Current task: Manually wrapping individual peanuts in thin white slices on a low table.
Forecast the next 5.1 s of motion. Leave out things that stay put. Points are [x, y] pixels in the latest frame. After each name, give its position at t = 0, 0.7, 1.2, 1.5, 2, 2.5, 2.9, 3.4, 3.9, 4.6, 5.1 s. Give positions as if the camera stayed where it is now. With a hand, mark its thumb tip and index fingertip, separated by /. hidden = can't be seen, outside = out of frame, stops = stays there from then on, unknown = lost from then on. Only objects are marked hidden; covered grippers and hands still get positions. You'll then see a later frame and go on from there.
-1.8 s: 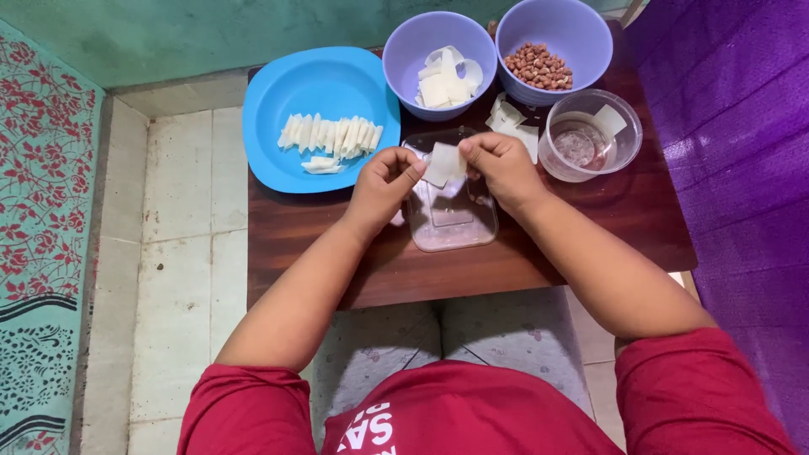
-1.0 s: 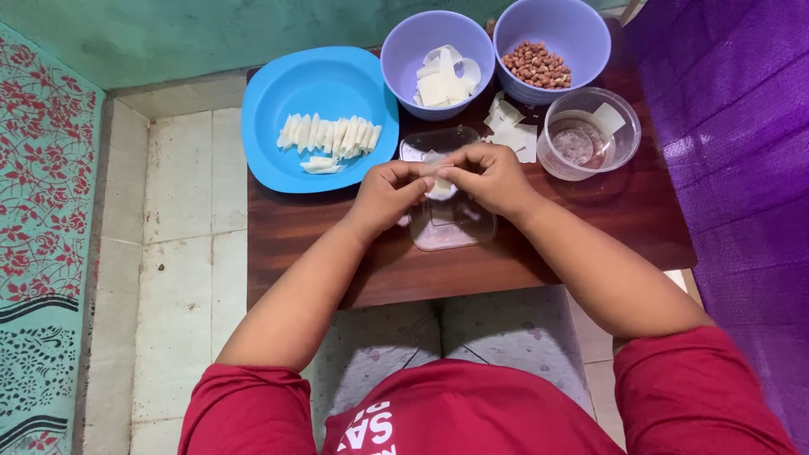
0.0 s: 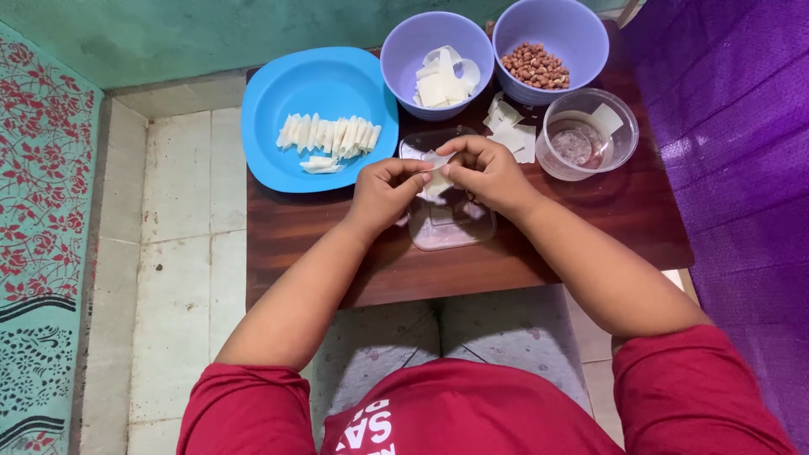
thin white slice: [437, 164] [428, 170] [430, 167] [430, 165] [420, 166] [427, 168] [431, 172] [429, 167] [436, 176] [428, 159] [422, 163]
reddish-brown peanut: hidden hidden hidden hidden hidden [470, 175] [468, 176] hidden hidden [425, 188] [423, 179]
left hand: [426, 174]/[430, 162] [431, 184]/[422, 142] [421, 173]/[430, 159] [426, 162]/[427, 179] [421, 166]/[417, 158] [419, 169]/[422, 155] [419, 169]/[424, 161] [411, 157]/[416, 154] [430, 180]/[434, 174] [420, 163]/[423, 157] [424, 176]/[423, 157]
right hand: [446, 170]/[441, 152] [447, 167]/[443, 156] [449, 167]/[444, 158] [446, 170]/[444, 162] [472, 158]/[466, 152] [481, 173]/[481, 171] [474, 175]/[470, 170] [450, 168]/[456, 159] [440, 171]/[443, 161] [432, 180]/[430, 173] [431, 183]/[429, 173]

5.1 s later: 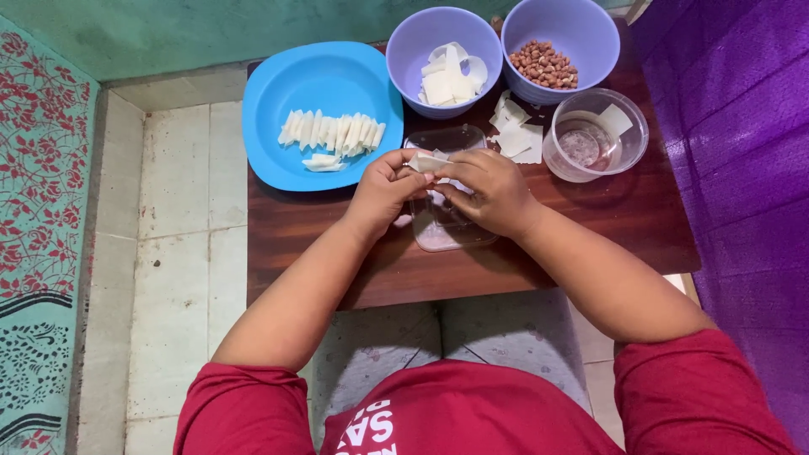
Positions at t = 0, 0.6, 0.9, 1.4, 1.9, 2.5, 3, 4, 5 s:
left hand: [431, 177]/[429, 157] [432, 177]/[434, 165] [434, 180]/[434, 167] [434, 178]/[434, 171] [435, 178]/[435, 168] [430, 181]/[435, 174] [430, 172]/[435, 167] [444, 191]/[443, 171] [440, 174]/[436, 159]
right hand: [438, 184]/[436, 174] [438, 182]/[438, 177] [438, 182]/[441, 179] [438, 181]/[440, 179] [438, 181]/[441, 178] [440, 182]/[441, 180] [436, 180]/[437, 176] [440, 174]/[444, 158] [441, 175]/[439, 170]

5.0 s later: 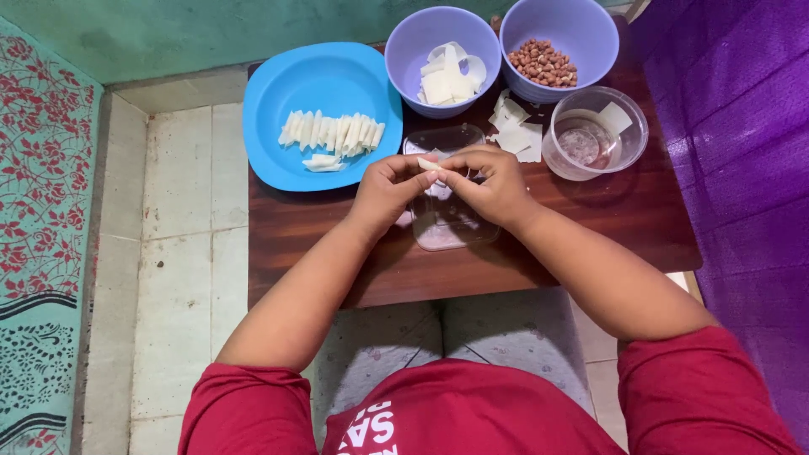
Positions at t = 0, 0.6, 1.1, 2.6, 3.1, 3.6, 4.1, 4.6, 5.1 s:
right hand: [439, 173]/[437, 168] [444, 173]/[438, 170] [439, 182]/[432, 176] [436, 175]/[436, 169] [435, 174]/[438, 168] [445, 168]/[438, 155] [450, 174]/[437, 150] [446, 182]/[430, 159] [446, 180]/[433, 156]

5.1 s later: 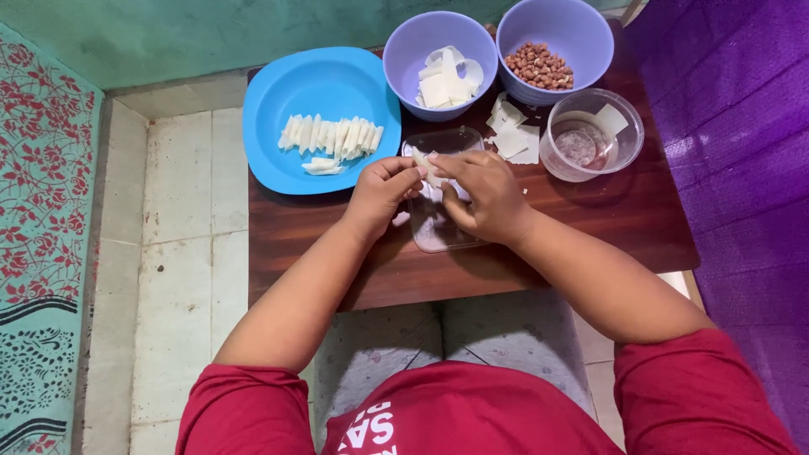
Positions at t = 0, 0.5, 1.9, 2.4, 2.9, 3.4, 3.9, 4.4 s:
thin white slice: [426, 168] [426, 175] [442, 175] [438, 167] hidden hidden hidden [325, 173]
left hand: [425, 170]/[425, 169] [428, 178]/[426, 172] [436, 183]/[436, 176] [430, 177]/[432, 171] [344, 144]/[342, 141] [314, 168]/[315, 172] [326, 161]/[321, 157] [436, 196]/[443, 185]
right hand: [444, 183]/[431, 159] [431, 183]/[431, 171] [437, 192]/[437, 184] [438, 180]/[440, 178] [437, 179]/[438, 173] [437, 178]/[438, 173] [447, 165]/[445, 159] [447, 176]/[449, 161]

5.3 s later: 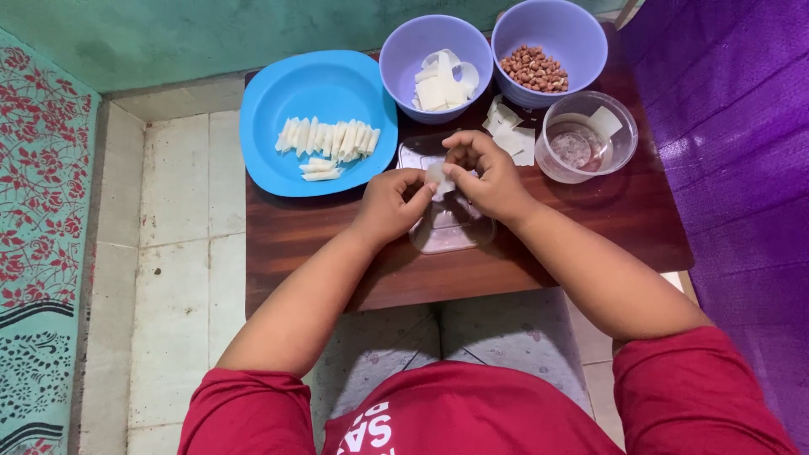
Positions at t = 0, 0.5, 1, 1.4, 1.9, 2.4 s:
left hand: [434, 184]/[436, 182] [422, 175]/[422, 167] [420, 170]/[423, 165] [420, 171]/[420, 164] [418, 171]/[419, 167] [417, 178]/[420, 164]
right hand: [449, 167]/[446, 140] [432, 184]/[440, 165] [473, 171]/[465, 164] [485, 191]/[482, 188] [473, 200]/[477, 201] [461, 200]/[470, 196]

